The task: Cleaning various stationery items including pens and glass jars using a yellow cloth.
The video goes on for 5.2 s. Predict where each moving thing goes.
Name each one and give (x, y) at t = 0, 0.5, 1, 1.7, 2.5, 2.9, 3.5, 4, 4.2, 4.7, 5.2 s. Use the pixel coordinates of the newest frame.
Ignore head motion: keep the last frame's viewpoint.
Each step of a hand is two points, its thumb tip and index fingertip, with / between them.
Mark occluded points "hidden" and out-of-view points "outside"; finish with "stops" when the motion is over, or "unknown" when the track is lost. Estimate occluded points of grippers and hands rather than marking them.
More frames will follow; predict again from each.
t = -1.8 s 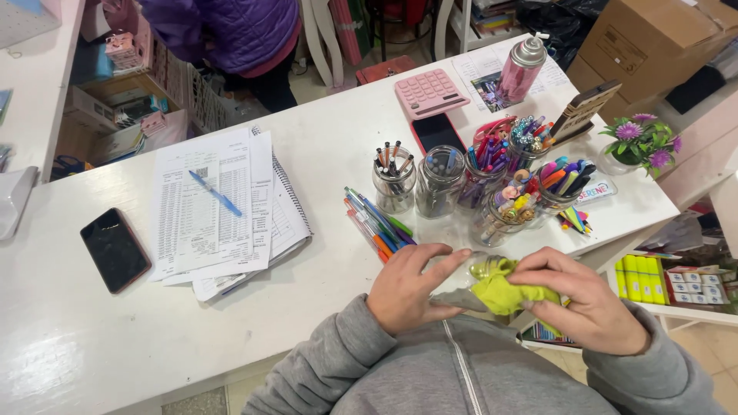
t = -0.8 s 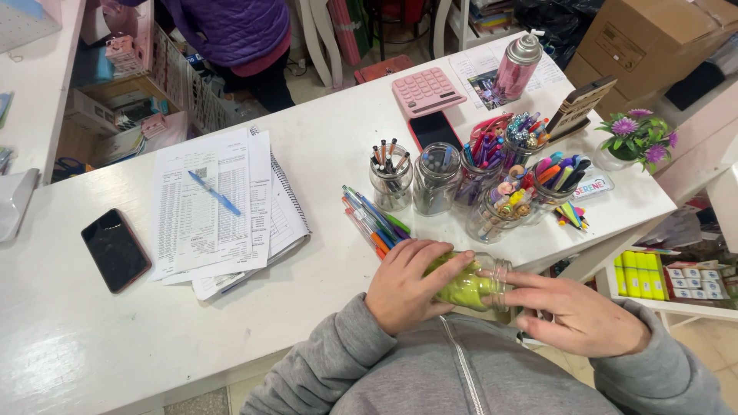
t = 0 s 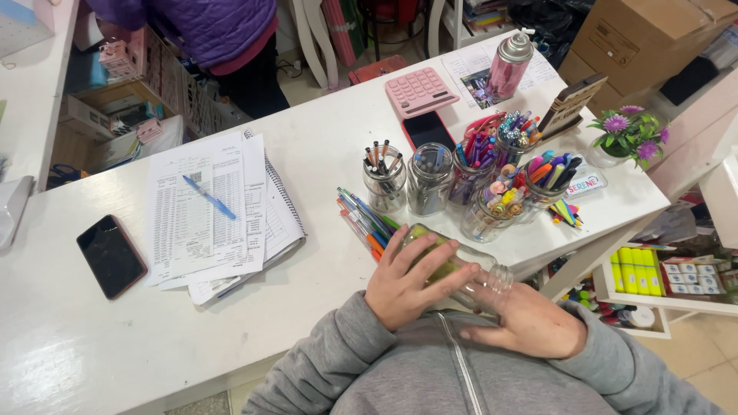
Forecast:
clear glass jar: (454, 269) (439, 262) (438, 255) (444, 264) (426, 248) (454, 257) (436, 291) (387, 291) (399, 342) (387, 304) (393, 290)
yellow cloth: (431, 256) (419, 252) (425, 247) (451, 270) (462, 274) (489, 284) (490, 278) (448, 289) (442, 302) (443, 291) (407, 300)
left hand: (454, 272)/(477, 265) (441, 268)/(458, 255) (440, 262)/(454, 252) (447, 270)/(453, 252) (451, 292)/(434, 231) (473, 313)/(457, 235) (467, 323)/(418, 256) (403, 319)/(372, 256) (404, 367)/(396, 306) (395, 318)/(371, 271) (397, 321)/(383, 253)
right hand: (467, 337)/(448, 281) (464, 325)/(448, 270) (465, 316)/(459, 269) (489, 301)/(483, 265) (482, 337)/(484, 312) (486, 276)/(483, 230) (486, 263)/(467, 224) (450, 281)/(442, 261) (437, 277)/(416, 284) (448, 280)/(431, 263) (378, 311)/(407, 292)

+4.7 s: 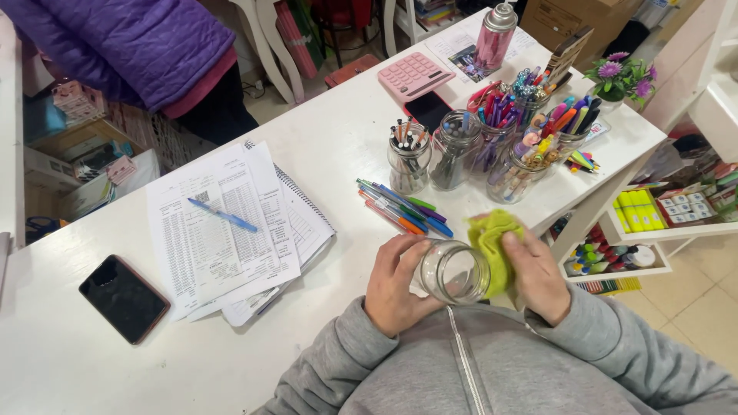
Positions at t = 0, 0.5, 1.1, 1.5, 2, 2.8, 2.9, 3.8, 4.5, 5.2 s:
clear glass jar: (447, 272) (445, 259) (454, 287) (452, 259) (441, 242) (359, 212) (354, 212) (342, 211) stops
yellow cloth: (496, 248) (465, 264) (484, 262) (481, 256) (475, 246) (413, 251) (407, 250) (461, 249) (452, 247) (459, 252)
pen with red cap: (391, 220) (391, 220) (391, 220) (391, 220) (391, 220) (391, 220) (391, 220) (420, 251) (424, 248) (429, 253)
left hand: (458, 284)/(427, 241) (456, 289)/(430, 224) (458, 299)/(467, 265) (474, 300)/(452, 226) (468, 281)/(425, 211) (384, 223)/(323, 193) (376, 225)/(317, 195) (417, 252)/(416, 239) (426, 260)/(434, 248) (433, 262)/(435, 249)
right hand: (500, 235)/(474, 226) (438, 282)/(462, 257) (472, 276)/(474, 251) (458, 270)/(479, 250) (478, 233)/(450, 252) (416, 261)/(426, 247) (413, 259)/(423, 244) (454, 265)/(462, 247) (440, 257)/(443, 250) (445, 261)/(446, 254)

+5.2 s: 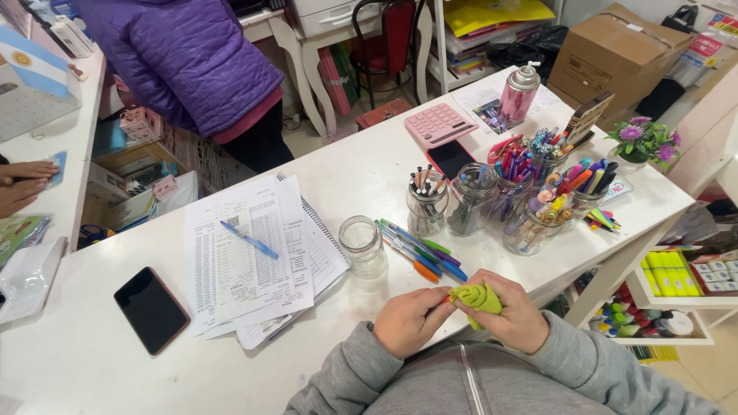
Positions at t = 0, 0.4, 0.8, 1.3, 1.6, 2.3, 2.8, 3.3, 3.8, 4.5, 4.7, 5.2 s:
yellow cloth: (476, 301) (474, 297) (483, 279) (471, 299) (469, 305) (481, 287) (471, 293) (476, 296) (457, 312) (460, 332) stops
pen with red cap: (446, 299) (436, 296) (423, 287) (445, 315) (440, 316) (436, 291) (442, 310) (443, 300) (442, 296) (431, 298) (447, 305) (444, 307)
left hand: (450, 308)/(452, 295) (455, 309)/(453, 284) (446, 297)/(441, 280) (459, 324)/(453, 312) (457, 324)/(452, 300) (451, 295)/(451, 278) (453, 308)/(453, 298) (458, 303)/(455, 288) (420, 270)/(437, 266) (398, 265)/(415, 262) (423, 275)/(437, 274) (416, 274)/(433, 275)
right hand: (462, 308)/(463, 301) (464, 297)/(456, 289) (478, 282)/(474, 261) (460, 307)/(461, 297) (463, 309)/(450, 301) (468, 288)/(470, 278) (456, 301)/(462, 287) (467, 293)/(464, 288) (445, 311)/(437, 310) (448, 330)/(450, 339) (456, 317)/(448, 326) (449, 332)/(450, 337)

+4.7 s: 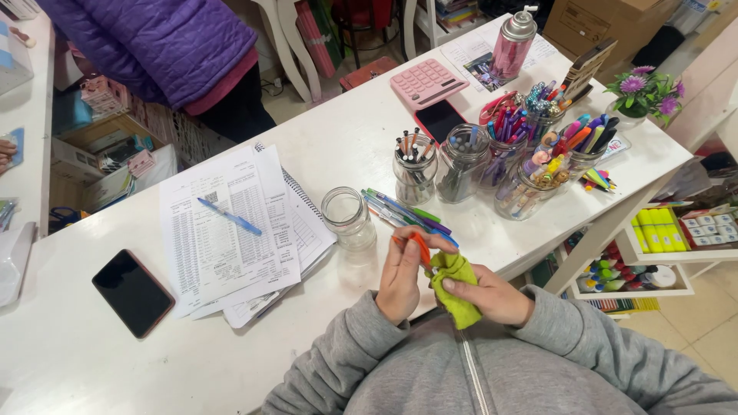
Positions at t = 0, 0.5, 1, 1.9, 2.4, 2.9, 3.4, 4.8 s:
yellow cloth: (455, 288) (450, 290) (480, 254) (531, 248) (524, 246) (469, 288) (460, 291) (473, 269)
pen with red cap: (434, 272) (430, 275) (447, 250) (457, 245) (452, 252) (399, 251) (414, 237) (433, 256)
left hand: (410, 241)/(424, 239) (403, 241)/(420, 241) (407, 244)/(415, 240) (434, 252)/(425, 237) (437, 260)/(431, 237) (368, 238)/(382, 228) (441, 260)/(449, 250) (456, 270)/(454, 261)
right hand: (445, 281)/(438, 290) (438, 297)/(439, 300) (472, 249)/(464, 261) (511, 249)/(515, 247) (514, 243)/(510, 252) (455, 288)/(462, 291) (448, 288)/(446, 294) (457, 273)/(463, 271)

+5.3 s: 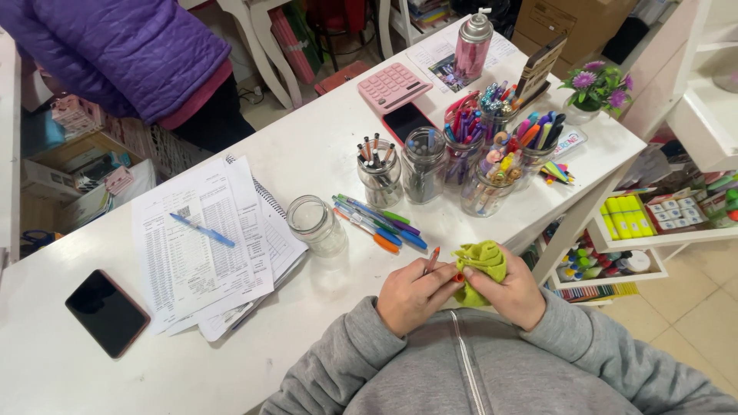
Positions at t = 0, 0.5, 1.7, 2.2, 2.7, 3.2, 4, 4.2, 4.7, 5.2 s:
yellow cloth: (480, 269) (557, 256) (620, 253) (683, 233) (678, 242) (672, 277) (555, 273) (489, 310) (426, 284) (376, 213)
pen with red cap: (432, 263) (510, 246) (569, 230) (617, 245) (617, 253) (598, 265) (517, 272) (473, 280) (387, 268) (333, 226)
left hand: (456, 279)/(456, 266) (548, 265)/(549, 252) (647, 256)/(653, 242) (638, 271)/(639, 266) (626, 274)/(649, 254) (621, 266)/(600, 278) (517, 268)/(529, 281) (473, 272)/(491, 268) (356, 269)/(360, 255) (329, 232)/(320, 216)
right hand: (468, 269)/(470, 268) (547, 260)/(549, 242) (612, 248)/(603, 234) (666, 231)/(665, 216) (655, 242)/(657, 229) (659, 279)/(643, 258) (550, 296)/(532, 250) (481, 313)/(470, 316) (419, 288)/(411, 281) (361, 221)/(363, 205)

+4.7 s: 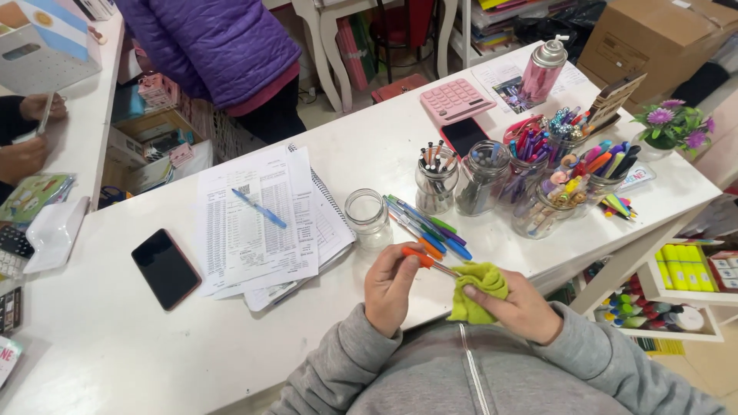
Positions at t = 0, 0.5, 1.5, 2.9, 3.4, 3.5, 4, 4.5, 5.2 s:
yellow cloth: (477, 290) (447, 210) (428, 258) (511, 275) (508, 312) (530, 311) (621, 304) (620, 296) (612, 290)
pen with red cap: (439, 267) (398, 217) (366, 221) stops
pen with orange cap: (415, 237) (415, 237) (410, 238) (451, 257) (473, 255) (486, 248) (596, 287) (580, 259) (580, 274)
left hand: (415, 261)/(420, 248) (395, 221)/(391, 204) (391, 229)/(390, 220) (444, 263)/(436, 245) (461, 234)/(477, 226) (486, 235)/(502, 225) (601, 289)/(598, 290) (605, 281)/(604, 259) (594, 286)/(588, 275)
right hand: (470, 292)/(461, 285) (431, 215)/(435, 201) (435, 275)/(442, 260) (499, 261)/(493, 265) (493, 311)/(492, 302) (517, 307)/(519, 302) (609, 296)/(612, 289) (614, 281)/(606, 278) (599, 279)/(602, 269)

